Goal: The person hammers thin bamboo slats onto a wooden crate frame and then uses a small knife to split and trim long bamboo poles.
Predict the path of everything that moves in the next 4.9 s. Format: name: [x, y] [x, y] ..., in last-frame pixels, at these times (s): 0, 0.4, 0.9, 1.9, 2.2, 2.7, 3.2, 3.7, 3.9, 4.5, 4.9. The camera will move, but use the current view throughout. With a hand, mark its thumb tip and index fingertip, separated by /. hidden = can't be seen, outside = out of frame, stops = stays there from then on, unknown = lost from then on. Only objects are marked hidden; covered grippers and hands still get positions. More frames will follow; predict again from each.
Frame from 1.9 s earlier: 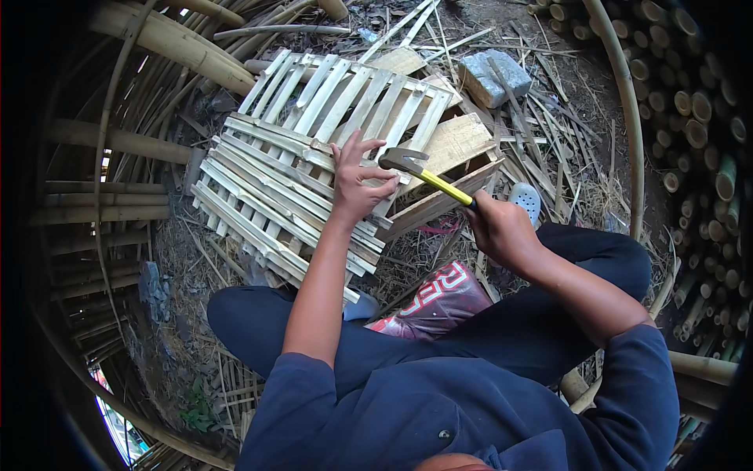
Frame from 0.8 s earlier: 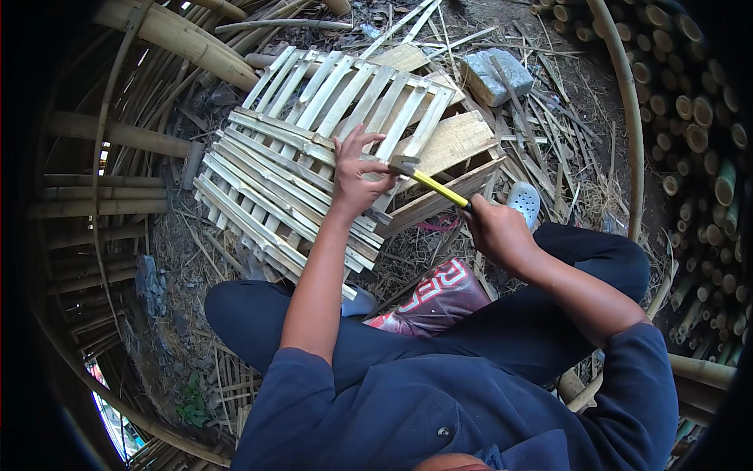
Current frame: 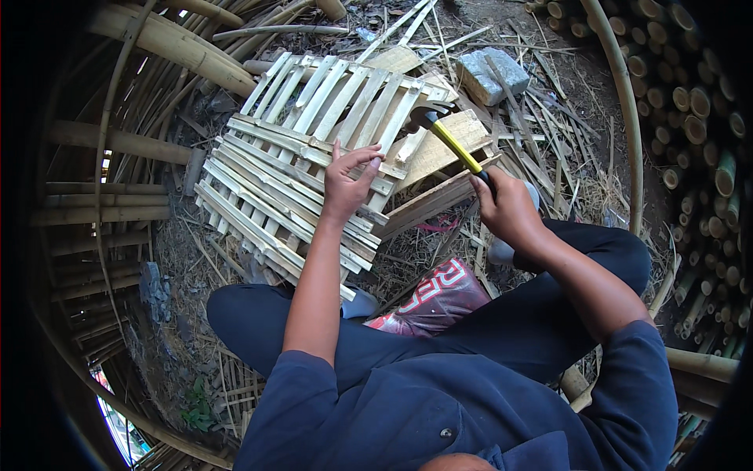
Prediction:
yellow-handled claw hammer: [452, 144] [436, 128] [421, 107] [401, 92] [389, 110] stops
bamboo slat lattice panel: [311, 161] [311, 161] [311, 161] [293, 155] stops
left hand: [379, 162]/[383, 160] [369, 150]/[374, 152] [367, 153]/[370, 150] [369, 135]/[367, 133] [365, 136]/[366, 128] [368, 142]/[371, 139] [374, 143]/[375, 138] [377, 144]/[377, 140] [377, 144]/[380, 136] [380, 145]/[378, 138] [380, 140]/[375, 125]
right hand: [475, 180]/[482, 185] [429, 167]/[451, 184] [398, 147]/[413, 160] [400, 137]/[418, 140] [393, 147]/[416, 149] [392, 145]/[417, 150] [393, 145]/[413, 147] stops

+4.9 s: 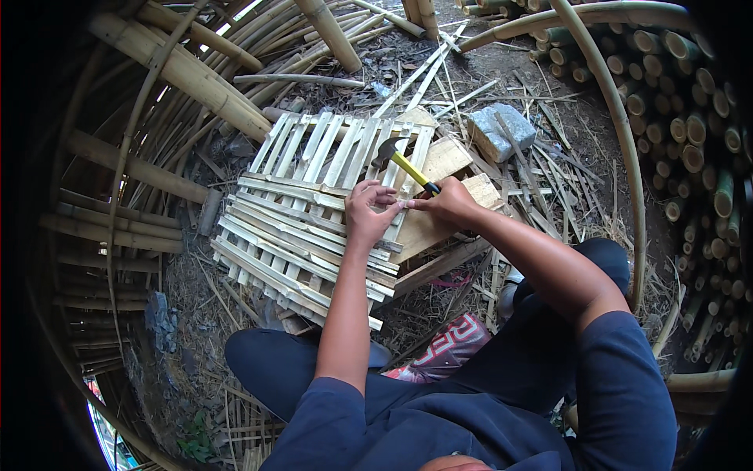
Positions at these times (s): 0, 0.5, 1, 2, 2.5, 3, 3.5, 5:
yellow-handled claw hammer: [408, 168] [405, 171] [413, 165] [428, 199] [431, 203] [430, 204] [428, 210] [426, 200]
left hand: [398, 203]/[394, 188] [402, 205]/[391, 207] [404, 204]/[388, 211] stops
right hand: [408, 207]/[428, 207] [407, 206]/[427, 208] [422, 186]/[446, 200] [446, 222]/[464, 232] [448, 225]/[466, 238] stops

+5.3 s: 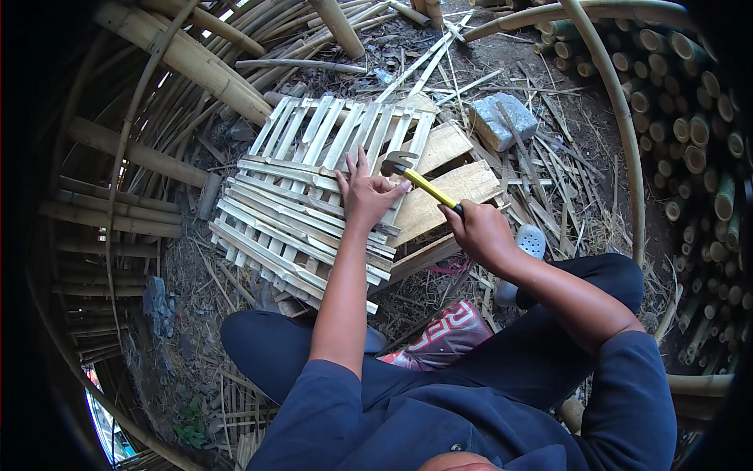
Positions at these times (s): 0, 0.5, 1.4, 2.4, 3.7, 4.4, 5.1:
left hand: [405, 188]/[388, 198] [405, 188]/[387, 198] [404, 188]/[386, 199] [407, 188]/[388, 197] [406, 189]/[393, 188] [379, 172]/[382, 164] [362, 153]/[352, 134]

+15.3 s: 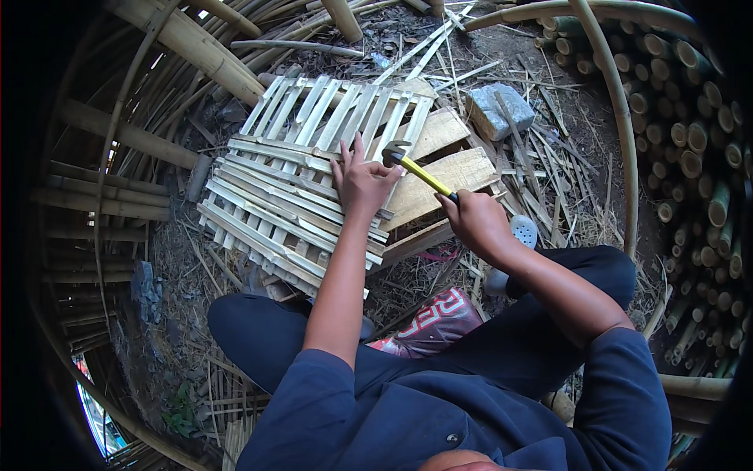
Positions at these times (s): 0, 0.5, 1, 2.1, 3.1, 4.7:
yellow-handled claw hammer: [424, 175] [433, 160] [437, 162] [412, 130] [449, 122] hidden
bamboo slat lattice panel: [305, 179] [305, 179] [305, 179] [305, 179] [310, 178] [260, 178]
left hand: [401, 171]/[387, 178] [398, 168]/[387, 173] [372, 158]/[370, 148] [207, 259]/[208, 261] [245, 221]/[248, 229] [206, 252]/[208, 253]
right hand: [440, 198]/[461, 212] [448, 184]/[466, 204] [451, 184]/[471, 205] [421, 150]/[442, 174] [458, 150]/[470, 161] [318, 129]/[307, 111]

